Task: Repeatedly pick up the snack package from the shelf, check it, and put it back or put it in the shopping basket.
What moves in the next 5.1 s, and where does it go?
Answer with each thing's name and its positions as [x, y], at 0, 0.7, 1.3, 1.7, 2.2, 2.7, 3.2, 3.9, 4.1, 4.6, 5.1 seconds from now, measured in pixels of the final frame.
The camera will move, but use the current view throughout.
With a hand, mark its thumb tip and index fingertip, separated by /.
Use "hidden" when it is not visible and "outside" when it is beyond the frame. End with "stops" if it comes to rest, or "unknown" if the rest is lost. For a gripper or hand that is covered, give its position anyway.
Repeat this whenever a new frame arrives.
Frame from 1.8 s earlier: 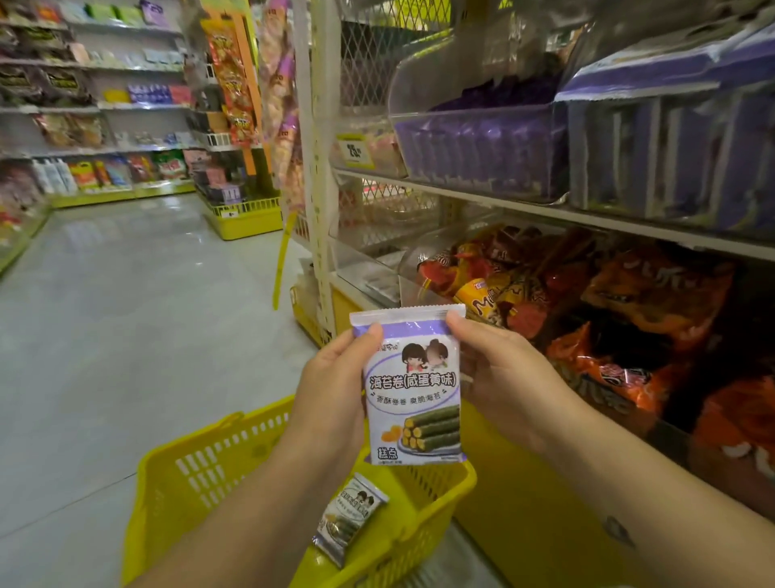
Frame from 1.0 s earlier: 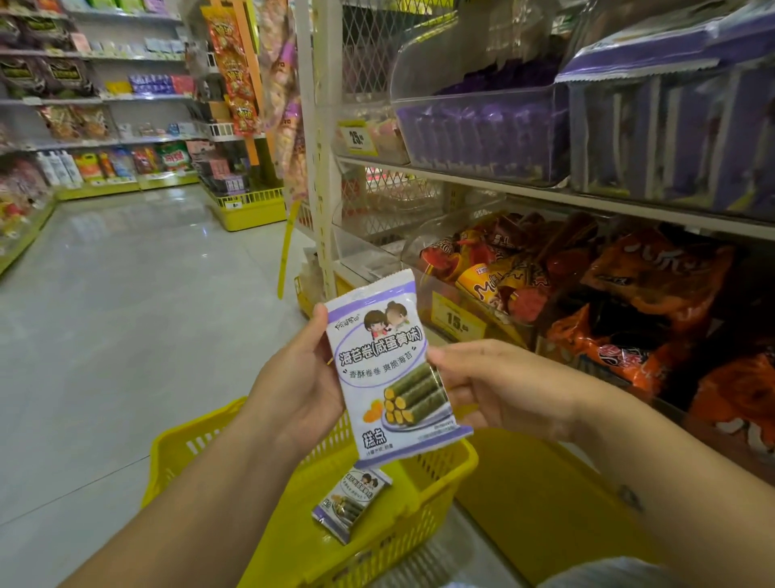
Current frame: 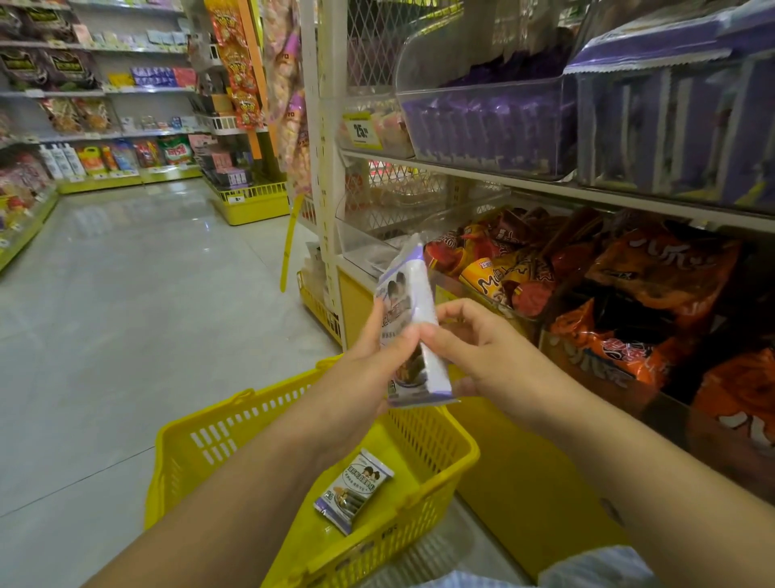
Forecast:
purple and white seaweed roll packet: [412, 325] [420, 333] [394, 318] [406, 316] [396, 314] [397, 318] [395, 319] [406, 319] [390, 320] [498, 206] outside
left hand: [422, 330]/[395, 283] [409, 339]/[406, 273] [374, 320]/[377, 279] [383, 317]/[372, 282] [380, 317]/[376, 281] [413, 370]/[380, 281] [377, 330]/[362, 277] [409, 298]/[393, 273] [394, 301]/[401, 286] [439, 186]/[490, 174] outside
right hand: [418, 328]/[417, 328] [434, 346]/[440, 280] [414, 382]/[401, 276] [430, 376]/[415, 279] [397, 389]/[403, 280] [404, 382]/[392, 284] [398, 384]/[383, 291] [406, 380]/[388, 290] [394, 396]/[377, 301] [507, 290]/[497, 202] outside

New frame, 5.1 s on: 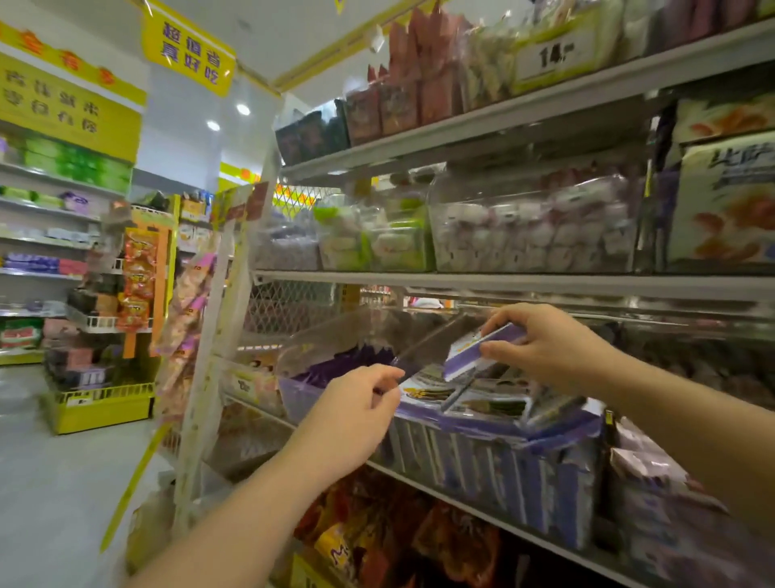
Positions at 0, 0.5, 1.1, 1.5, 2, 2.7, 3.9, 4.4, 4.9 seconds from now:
left hand: [398, 383]/[407, 364] [452, 376]/[463, 371] [450, 377]/[465, 376] [469, 419]/[485, 373] [474, 436]/[484, 379] [473, 434]/[488, 378] [474, 430]/[486, 378] [476, 426]/[488, 381] [476, 423]/[485, 375]
right hand: [475, 346]/[478, 342] [493, 331]/[498, 331] [482, 335]/[489, 330] [485, 333]/[492, 331] [482, 328]/[488, 328] [480, 367]/[490, 361] [506, 364]/[500, 368] [509, 354]/[488, 345] [517, 331]/[516, 330]

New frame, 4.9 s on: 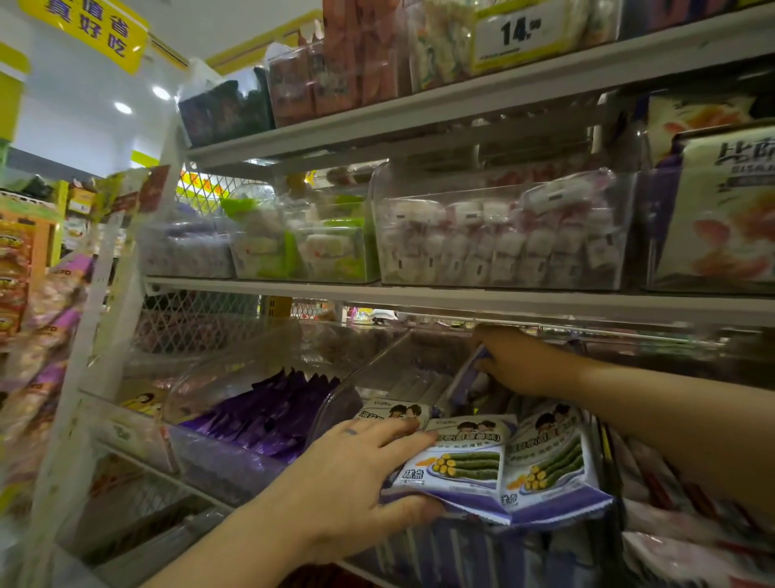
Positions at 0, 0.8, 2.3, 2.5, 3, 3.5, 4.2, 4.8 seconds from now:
purple and white seaweed roll packet: [470, 378] [360, 432] outside outside outside outside outside outside
left hand: [439, 503]/[443, 419] [282, 467]/[306, 466] outside outside outside outside outside outside
right hand: [474, 356]/[474, 354] [408, 450]/[372, 429] outside outside outside outside outside outside

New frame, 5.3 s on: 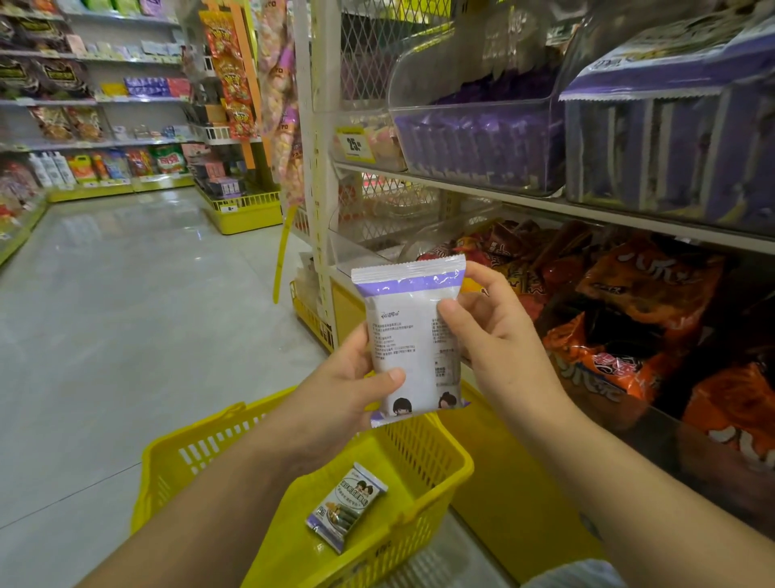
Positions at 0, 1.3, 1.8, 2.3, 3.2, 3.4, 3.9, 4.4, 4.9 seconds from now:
purple and white seaweed roll packet: [412, 339] [381, 335] [387, 329] [422, 333] [407, 327] [409, 328] [402, 334] [404, 345] [424, 319]
left hand: [410, 374]/[413, 310] [361, 342]/[377, 322] [382, 341]/[360, 302] [424, 355]/[412, 317] [396, 334]/[396, 296] [421, 373]/[409, 298] [382, 340]/[396, 314] [375, 306]/[416, 318] [393, 298]/[417, 279]
right hand: [437, 299]/[442, 264] [434, 342]/[410, 319] [446, 314]/[414, 329] [434, 323]/[394, 330] [411, 344]/[404, 309] [412, 340]/[396, 309] [399, 347]/[379, 311] [395, 355]/[380, 312] [439, 366]/[440, 281]

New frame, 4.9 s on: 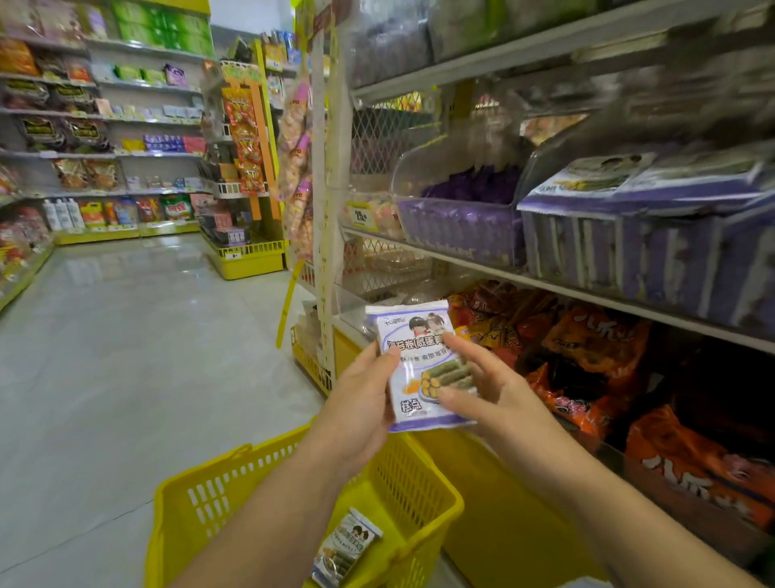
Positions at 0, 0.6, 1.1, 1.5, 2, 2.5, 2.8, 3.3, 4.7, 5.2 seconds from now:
purple and white seaweed roll packet: [423, 366] [663, 111] [736, 125] [709, 136] [684, 147] [698, 132] [690, 135] [699, 149] [716, 163] [720, 166]
purple and white seaweed roll packet: [690, 179] [690, 179] [690, 179] [690, 179] [690, 179] [690, 179] [690, 179] [696, 163] [675, 107] [656, 118]
left hand: [398, 349]/[417, 334] [585, 120]/[640, 120] [687, 130]/[693, 136] [737, 151]/[733, 128] [671, 228]/[712, 154] [680, 211]/[705, 146] [678, 218]/[706, 148] [681, 182]/[701, 147] [701, 152]/[697, 134] [677, 176]/[677, 146]
right hand: [434, 402]/[434, 338] [659, 142]/[658, 104] [724, 93]/[723, 80] [692, 107]/[717, 100] [665, 134]/[682, 121] [680, 145]/[686, 126] [678, 143]/[688, 127] [691, 158]/[689, 171] [715, 181]/[703, 174] [722, 180]/[704, 180]

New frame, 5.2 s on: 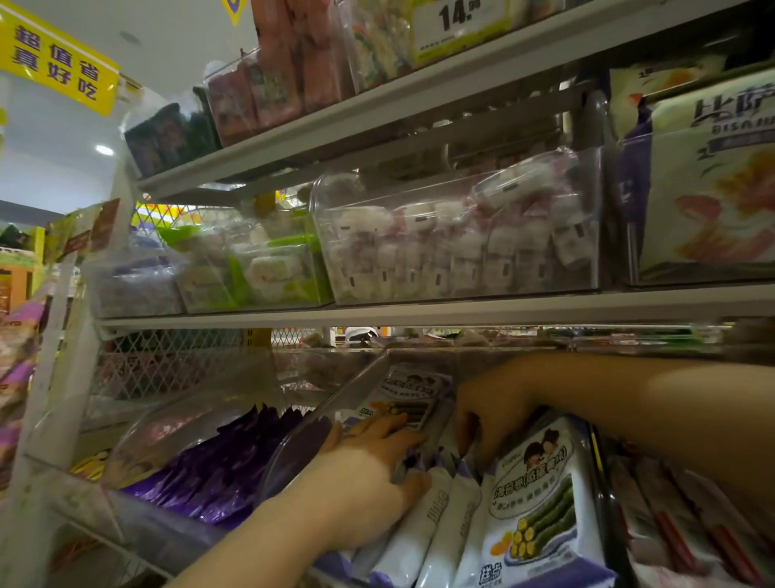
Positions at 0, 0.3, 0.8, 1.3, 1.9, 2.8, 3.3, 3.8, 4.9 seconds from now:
purple and white seaweed roll packet: [465, 443] [466, 426] [467, 400] [468, 421] [452, 379] [496, 384] [477, 396] [465, 395] [462, 403]
purple and white seaweed roll packet: [400, 400] [400, 405] [400, 405] [411, 403] [410, 391] [413, 376] [415, 381] [417, 383] [428, 377]
purple and white seaweed roll packet: [536, 512] [536, 512] [523, 449] [541, 442] stops
left hand: [430, 467]/[427, 421] [527, 518]/[528, 445] [496, 514]/[531, 412] [381, 407]/[418, 364] [425, 427]/[417, 372] [416, 410]/[411, 376] [425, 421]/[414, 374] [417, 397]/[418, 386] [410, 376]/[402, 341]
right hand: [469, 464]/[458, 452] [465, 427]/[459, 427] [469, 399]/[459, 403] [467, 420]/[459, 418] [450, 369]/[457, 363] [504, 370]/[505, 362] [477, 379]/[475, 367] [471, 378]/[466, 365] [470, 378]/[464, 371]

